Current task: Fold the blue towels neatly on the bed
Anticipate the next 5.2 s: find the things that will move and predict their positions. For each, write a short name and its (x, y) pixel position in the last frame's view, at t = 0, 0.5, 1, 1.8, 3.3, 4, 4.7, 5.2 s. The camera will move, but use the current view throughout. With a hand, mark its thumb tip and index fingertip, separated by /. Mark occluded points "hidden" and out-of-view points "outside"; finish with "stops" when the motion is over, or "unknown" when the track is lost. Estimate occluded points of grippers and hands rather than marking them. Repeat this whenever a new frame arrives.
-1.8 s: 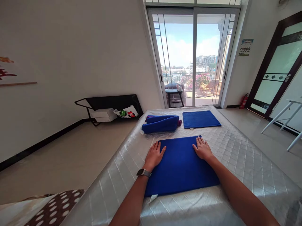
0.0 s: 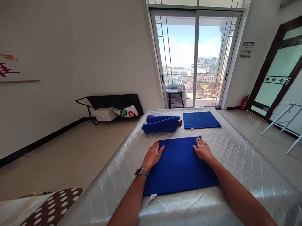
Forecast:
left hand: (163, 146)/(159, 141) (155, 145)/(155, 146) (155, 145)/(154, 146) (157, 141)/(158, 140) unknown

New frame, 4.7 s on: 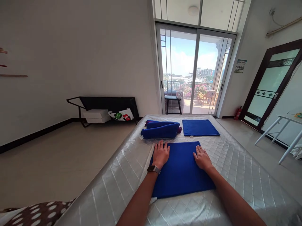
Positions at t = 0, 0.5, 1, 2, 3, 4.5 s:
left hand: (171, 147)/(168, 142) (184, 156)/(180, 149) (162, 161)/(156, 154) (201, 164)/(197, 155) (163, 182)/(159, 168) (147, 201)/(152, 197)
right hand: (193, 152)/(196, 146) (193, 152)/(196, 146) (194, 152)/(196, 146) (199, 165)/(198, 155) (200, 178)/(202, 166) (207, 186)/(204, 187)

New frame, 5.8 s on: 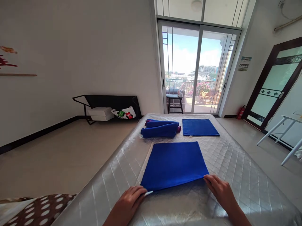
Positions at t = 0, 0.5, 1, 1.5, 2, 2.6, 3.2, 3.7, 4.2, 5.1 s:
blue towel: (175, 164) (179, 164) (207, 171) (203, 105) (199, 126) (199, 127) (200, 123) (214, 133) (203, 108) (199, 128)
right hand: (207, 178)/(201, 177) (219, 180)/(211, 174) (251, 155)/(241, 148) (227, 99)/(224, 98) (217, 134)/(214, 135) (217, 135)/(215, 136) (218, 127)/(215, 125) (239, 114)/(234, 112) (225, 106)/(220, 103) (218, 137)/(214, 137)

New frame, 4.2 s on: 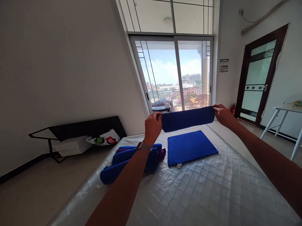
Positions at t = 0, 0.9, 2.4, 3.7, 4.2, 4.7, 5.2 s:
blue towel: (188, 119) (190, 145) (190, 130) (191, 147) (191, 146) (189, 144) (189, 144)
left hand: (161, 116)/(162, 115) (171, 162)/(173, 162) (160, 119)/(165, 119) (171, 167)/(173, 169) (171, 165)/(174, 165) (155, 155)/(158, 151) (134, 166)/(138, 156)
right hand: (215, 111)/(209, 109) (216, 153)/(212, 153) (217, 116)/(210, 111) (216, 155)/(214, 156) (218, 153)/(215, 156) (190, 148)/(190, 143) (181, 144)/(183, 139)

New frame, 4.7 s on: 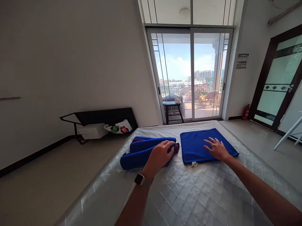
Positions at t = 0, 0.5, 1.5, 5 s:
blue towel: (142, 159) (147, 156) outside outside
left hand: (172, 148)/(175, 145) (150, 156)/(154, 147) outside/(172, 202) unknown
right hand: (205, 146)/(204, 140) (194, 141)/(196, 136) outside outside

